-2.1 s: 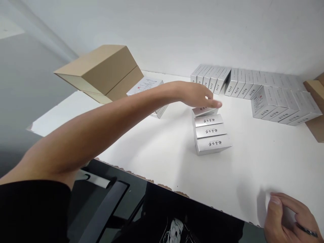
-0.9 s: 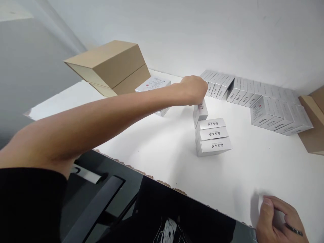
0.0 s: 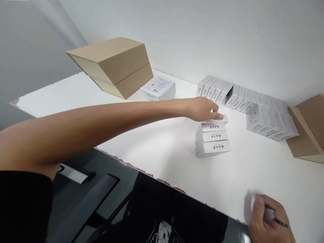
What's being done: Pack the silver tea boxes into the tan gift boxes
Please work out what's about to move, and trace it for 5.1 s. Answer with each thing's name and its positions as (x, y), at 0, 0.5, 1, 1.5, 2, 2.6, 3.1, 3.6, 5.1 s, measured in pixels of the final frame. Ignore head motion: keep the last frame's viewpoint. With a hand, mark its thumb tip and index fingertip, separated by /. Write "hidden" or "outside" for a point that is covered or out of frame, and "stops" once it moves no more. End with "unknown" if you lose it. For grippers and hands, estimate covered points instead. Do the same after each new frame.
silver tea box: (214, 127) (214, 127) (214, 127) (215, 127) (211, 125) (216, 124) (219, 121) (219, 121) (214, 123)
silver tea box: (215, 136) (215, 136) (215, 136) (215, 136) (215, 136) (215, 136) (211, 131) stops
left hand: (221, 121)/(214, 118) (220, 129)/(227, 118) (226, 120)/(217, 119) (213, 131)/(213, 116) (216, 126)/(217, 113) (224, 127)/(222, 119) (216, 132)/(219, 113) (215, 140)/(222, 123) (206, 158)/(201, 113)

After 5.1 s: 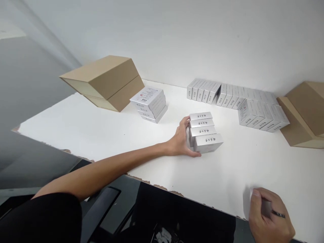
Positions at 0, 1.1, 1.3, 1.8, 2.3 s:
silver tea box: (200, 116) (199, 121) (205, 122) (202, 120) (195, 121)
silver tea box: (201, 123) (198, 127) (204, 130) (203, 130) hidden
silver tea box: (208, 142) (203, 145) (208, 150) (200, 148) (197, 150)
left hand: (201, 158)/(192, 115) (194, 159)/(190, 123) (195, 158)/(199, 123) (194, 158)/(211, 125) (188, 154)/(207, 124)

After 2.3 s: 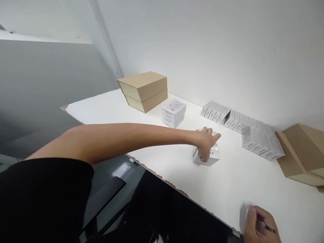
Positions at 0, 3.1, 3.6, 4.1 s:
silver tea box: (211, 134) (194, 118) stops
silver tea box: (213, 147) (189, 132) stops
silver tea box: (209, 157) (188, 137) stops
tan gift box with hinged lid: hidden (236, 184) (238, 178) (241, 172)
left hand: (200, 159)/(218, 139) (205, 184)/(197, 178) (214, 238)/(219, 237) (212, 165)/(210, 147)
right hand: (256, 207)/(253, 210) (245, 212)/(260, 234) unknown

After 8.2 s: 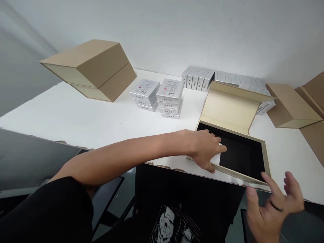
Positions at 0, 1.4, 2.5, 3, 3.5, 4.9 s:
silver tea box: (145, 90) hidden (216, 155) (209, 157) stops
silver tea box: (146, 102) (146, 102) (146, 102) (146, 96) (93, 85) (241, 156)
silver tea box: (148, 107) (148, 107) (148, 107) (148, 107) (148, 107) (143, 98)
right hand: (247, 185)/(256, 175) (254, 181)/(252, 176) (252, 181)/(255, 174) (256, 178)/(255, 170) (257, 178)/(257, 168) (253, 178)/(266, 164)

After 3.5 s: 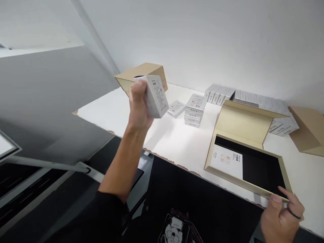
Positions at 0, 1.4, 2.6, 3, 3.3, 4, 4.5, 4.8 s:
silver tea box: (154, 96) (257, 172) hidden hidden hidden hidden hidden hidden
silver tea box: (176, 109) (174, 106) (263, 174) (267, 176) (269, 177) (264, 176) stops
tan gift box with hinged lid: (247, 161) (245, 163) (240, 154) (241, 154) stops
left hand: (146, 77)/(156, 84) (175, 109)/(164, 100) (249, 189)/(257, 157) (252, 192)/(263, 161) (252, 192)/(267, 153) (245, 118)/(246, 109) (262, 153)/(250, 150) (259, 154)/(249, 148)
right hand: (275, 197)/(275, 189) (271, 196)/(286, 186) (264, 192)/(293, 188) (266, 192)/(296, 190) (267, 193)/(298, 192) (264, 194)/(295, 193) (263, 193)/(289, 190) (262, 193)/(287, 189)

